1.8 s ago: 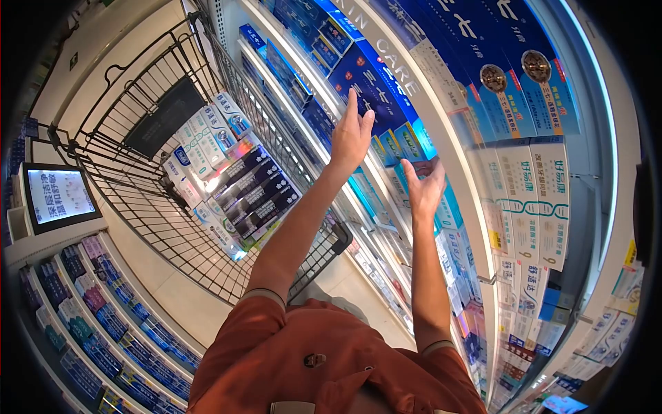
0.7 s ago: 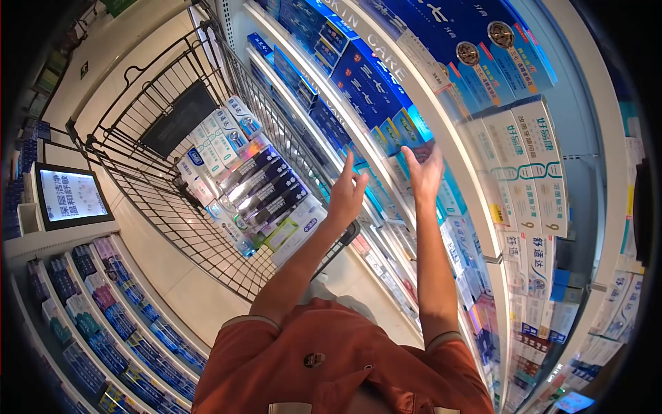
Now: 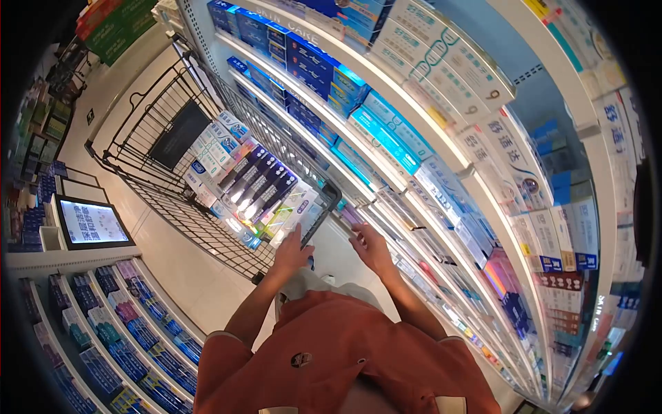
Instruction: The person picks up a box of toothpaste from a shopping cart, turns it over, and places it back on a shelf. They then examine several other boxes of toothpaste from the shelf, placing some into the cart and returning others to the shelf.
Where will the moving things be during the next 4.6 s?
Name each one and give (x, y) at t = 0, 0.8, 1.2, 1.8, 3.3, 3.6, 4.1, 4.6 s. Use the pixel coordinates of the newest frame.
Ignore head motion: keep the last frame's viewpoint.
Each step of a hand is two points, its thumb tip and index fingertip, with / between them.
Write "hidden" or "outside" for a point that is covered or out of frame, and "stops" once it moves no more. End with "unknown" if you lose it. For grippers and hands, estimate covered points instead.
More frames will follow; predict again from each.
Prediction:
wire shopping cart: (225, 171) (223, 165) (223, 170) (234, 170) (236, 189) (239, 193) (229, 177) (224, 173)
left hand: (312, 249)/(296, 224) (285, 273)/(279, 264) (290, 273)/(283, 264) (281, 302)/(284, 276) (152, 244)/(158, 230) (152, 246)/(157, 232) (141, 231)/(145, 217) (136, 223)/(141, 211)
right hand: (353, 241)/(355, 227) (391, 343)/(392, 339) (383, 332)/(384, 328) (306, 272)/(315, 266) (329, 311)/(333, 312) (330, 313)/(333, 315) (319, 301)/(324, 307) (304, 303)/(321, 314)

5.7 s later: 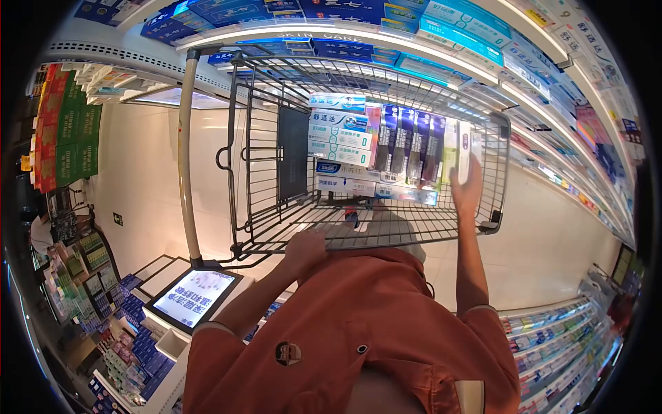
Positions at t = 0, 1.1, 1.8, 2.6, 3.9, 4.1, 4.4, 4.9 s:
white and teal toothpaste box: (339, 155) (341, 160) (364, 167) (400, 178) (405, 168) (410, 169) (407, 177) (405, 169)
left hand: (324, 250)/(319, 236) (328, 249)/(319, 237) (337, 255)/(330, 223) (343, 172)/(351, 169) (332, 169)/(352, 163) (334, 165)/(356, 167) (351, 179)/(357, 165) (349, 198)/(351, 158)
right hand: (453, 171)/(470, 157) (363, 168)/(363, 158) (391, 189)/(392, 172) (440, 236)/(451, 205) (484, 206)/(465, 190) (491, 201)/(468, 189) (474, 203)/(468, 188) (466, 213)/(456, 192)

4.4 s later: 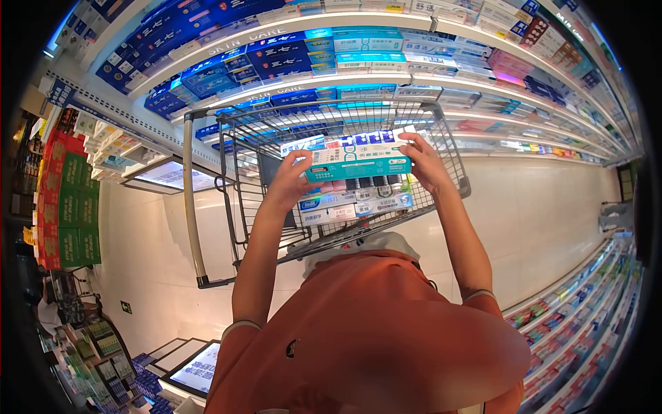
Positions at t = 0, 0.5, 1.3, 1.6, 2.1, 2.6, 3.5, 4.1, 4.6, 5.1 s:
white and teal toothpaste box: (359, 162) (354, 157) (352, 152) (357, 151) (388, 137) (388, 57) (369, 47) stops
left hand: (307, 156)/(311, 152) (308, 167)/(306, 149) (303, 160)/(301, 142) (312, 155)/(317, 147) (357, 141)/(354, 123) (373, 160)/(361, 139) (371, 203)/(363, 191) (369, 210)/(361, 198) stops
right hand: (404, 142)/(400, 141) (402, 151)/(394, 149) (401, 149)/(401, 127) (406, 151)/(406, 117) (400, 150)/(393, 120) (400, 69)/(397, 51) (375, 57)/(370, 40) (381, 56)/(368, 40) stops

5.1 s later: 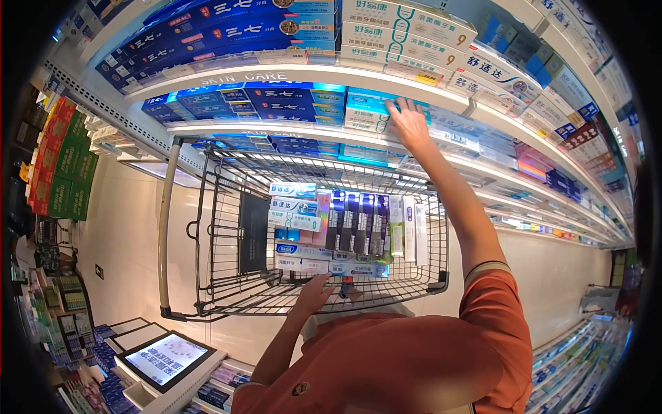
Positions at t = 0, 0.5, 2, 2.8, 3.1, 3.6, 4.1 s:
white and teal toothpaste box: (295, 221) (295, 221) (295, 221) (294, 220) (295, 223) (328, 256) (339, 256)
left hand: (333, 289)/(329, 274) (333, 288)/(329, 273) (293, 241)/(284, 230) (302, 224)/(306, 216) (300, 229)/(307, 220) (323, 266)/(333, 248) (309, 260)/(304, 222)
right hand: (395, 121)/(388, 103) (394, 122)/(388, 103) (412, 210)/(419, 198) (384, 279)/(389, 268) (375, 287)/(381, 275) (340, 270)/(369, 248) (379, 270)/(381, 259)

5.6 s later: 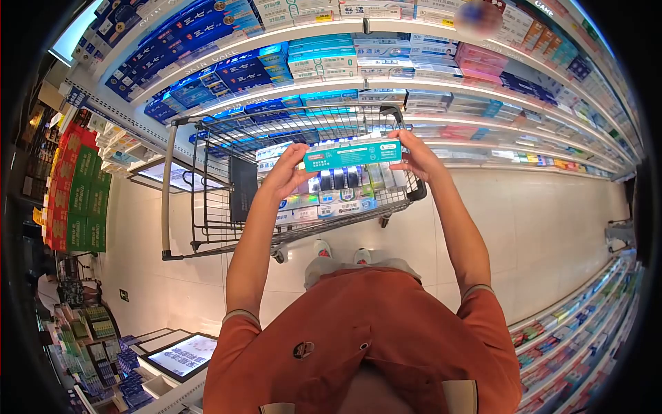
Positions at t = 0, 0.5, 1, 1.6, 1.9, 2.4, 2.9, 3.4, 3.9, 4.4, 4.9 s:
white and teal toothpaste box: (353, 155) (351, 143) (352, 139) (355, 148) (353, 146) (359, 146) (343, 80) (335, 49) (334, 51) (331, 51) (326, 53)
left hand: (302, 148)/(307, 146) (303, 150)/(299, 135) (308, 155)/(306, 137) (307, 150)/(308, 140) (310, 156)/(302, 136) (324, 158)/(318, 140) (310, 96)/(302, 72) (306, 60)/(303, 42) (307, 56)/(304, 43) stops
right hand: (399, 132)/(390, 137) (396, 139)/(393, 127) (396, 145)/(392, 126) (400, 140)/(396, 134) (398, 144)/(395, 126) (400, 148)/(397, 123) (382, 92)/(383, 71) (368, 57)/(371, 42) (366, 51)/(371, 44) (361, 49)/(368, 45) (356, 53)/(363, 49)

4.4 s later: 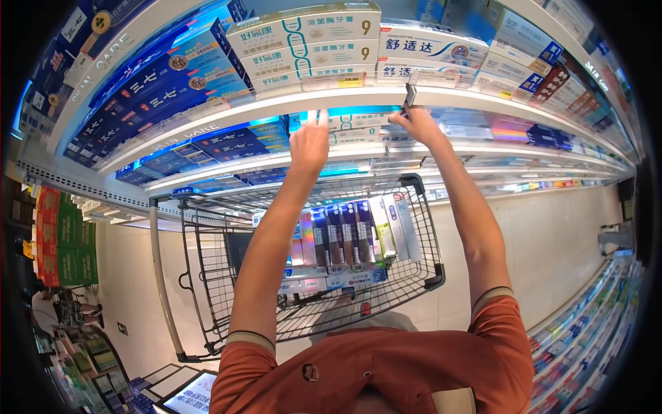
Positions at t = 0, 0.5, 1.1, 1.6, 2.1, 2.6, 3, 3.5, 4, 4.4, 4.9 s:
white and teal toothpaste box: (350, 118) (342, 120) (335, 118) stops
right hand: (391, 119)/(398, 110) (382, 121)/(390, 114) (378, 121)/(385, 116) (374, 122)/(381, 119) (373, 124)/(381, 121) (374, 124)/(382, 120) (373, 123)/(381, 121) (377, 122)/(381, 117) (419, 189)/(424, 175) (437, 253)/(440, 243) (438, 254)/(439, 245)

